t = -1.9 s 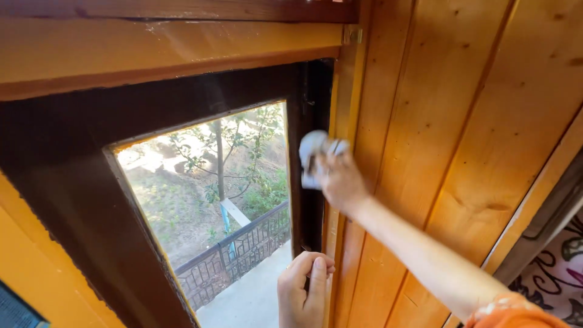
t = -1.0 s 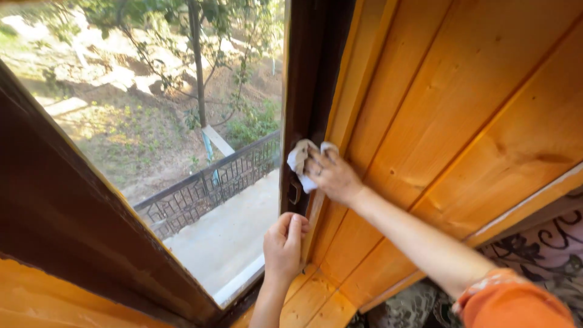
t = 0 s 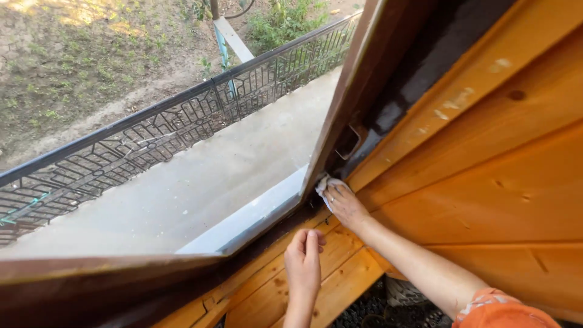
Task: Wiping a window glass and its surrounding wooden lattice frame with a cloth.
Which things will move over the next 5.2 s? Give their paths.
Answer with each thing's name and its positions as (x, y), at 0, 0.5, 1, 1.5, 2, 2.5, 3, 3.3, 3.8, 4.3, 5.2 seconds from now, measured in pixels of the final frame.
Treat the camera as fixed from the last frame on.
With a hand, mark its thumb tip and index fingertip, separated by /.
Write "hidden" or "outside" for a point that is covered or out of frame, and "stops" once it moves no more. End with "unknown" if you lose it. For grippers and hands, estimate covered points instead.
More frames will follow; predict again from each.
white cleaning cloth: (326, 188) (318, 201) (336, 189) (313, 193) (296, 229) (248, 248) (217, 274) (184, 282) hidden hidden hidden
left hand: (312, 231)/(320, 236) (311, 244)/(317, 247) (305, 242)/(313, 246) (284, 271)/(291, 272) (282, 275)/(289, 274) (255, 290)/(262, 288) (246, 307)/(256, 302) (237, 327)/(249, 319) outside unknown
right hand: (333, 206)/(325, 190) (324, 215)/(321, 204) (333, 202)/(343, 183) (303, 200)/(318, 186) (298, 229)/(306, 215) (250, 252)/(267, 237) (210, 277)/(209, 267) (185, 292)/(185, 275) unknown

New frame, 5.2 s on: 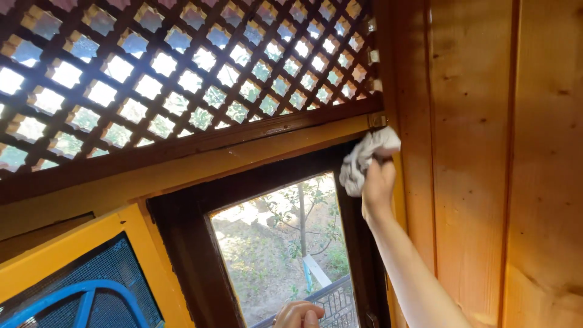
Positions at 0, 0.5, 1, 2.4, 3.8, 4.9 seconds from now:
white cleaning cloth: (366, 159) (217, 194) (339, 139) outside outside (549, 48)
right hand: (366, 160)/(362, 152) (204, 206)/(202, 198) (320, 152)/(327, 134) (533, 13)/outside outside (539, 70)/(519, 58)

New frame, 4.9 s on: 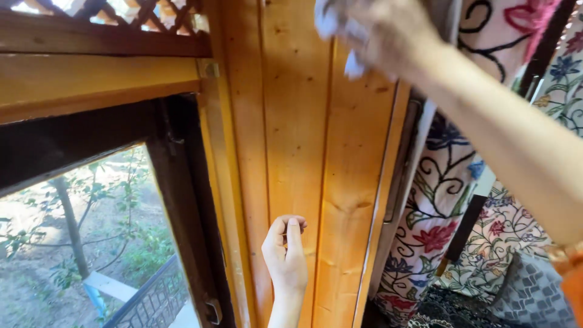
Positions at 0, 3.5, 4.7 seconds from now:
white cleaning cloth: (339, 29) (286, 243) (320, 312)
left hand: (292, 220)/(302, 222) (254, 305)/(262, 306) outside
right hand: (333, 48)/(321, 33) (265, 262)/(258, 253) (321, 324)/(315, 316)

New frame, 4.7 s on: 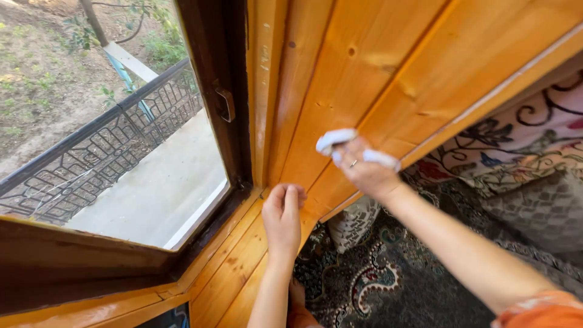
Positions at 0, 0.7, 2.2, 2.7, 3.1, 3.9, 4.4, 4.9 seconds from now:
white cleaning cloth: (348, 149) (294, 114) (269, 198) (293, 213) (290, 212) (277, 212) stops
left hand: (291, 187)/(301, 191) (295, 194)/(301, 198) (279, 226)/(283, 228) (281, 221)/(286, 224) (275, 230)/(281, 233) (248, 257)/(253, 258) (248, 254)/(253, 255) (242, 244)/(247, 244)
right hand: (346, 161)/(342, 151) (289, 130)/(281, 110) (269, 205)/(262, 193) (294, 219)/(292, 209) (292, 217)/(288, 210) (280, 228)/(283, 221) (264, 230)/(266, 228) (266, 213)/(266, 204)

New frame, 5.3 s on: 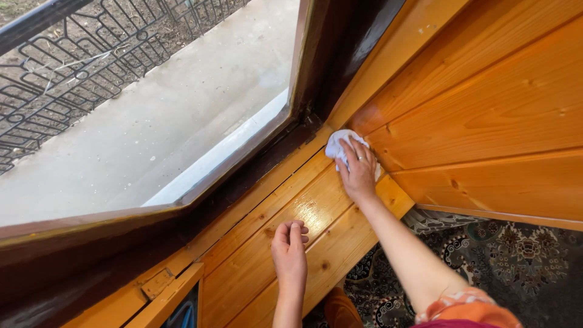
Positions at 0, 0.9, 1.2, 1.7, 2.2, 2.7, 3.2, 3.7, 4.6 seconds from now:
white cleaning cloth: (347, 149) (364, 171) (307, 199) (304, 268) (354, 232) (216, 243) (221, 241) (335, 153) (272, 316)
left hand: (295, 225)/(302, 226) (282, 265)/(285, 261) (276, 290)/(280, 285) (294, 306)/(295, 298) outside/(300, 325) outside outside (285, 314)/(263, 303) outside
right hand: (333, 165)/(337, 146) (355, 196)/(355, 174) (297, 225)/(298, 201) (327, 287)/(305, 281) (346, 259)/(343, 237) (215, 266)/(201, 253) (217, 260)/(204, 252) (337, 180)/(331, 162) outside/(276, 325)

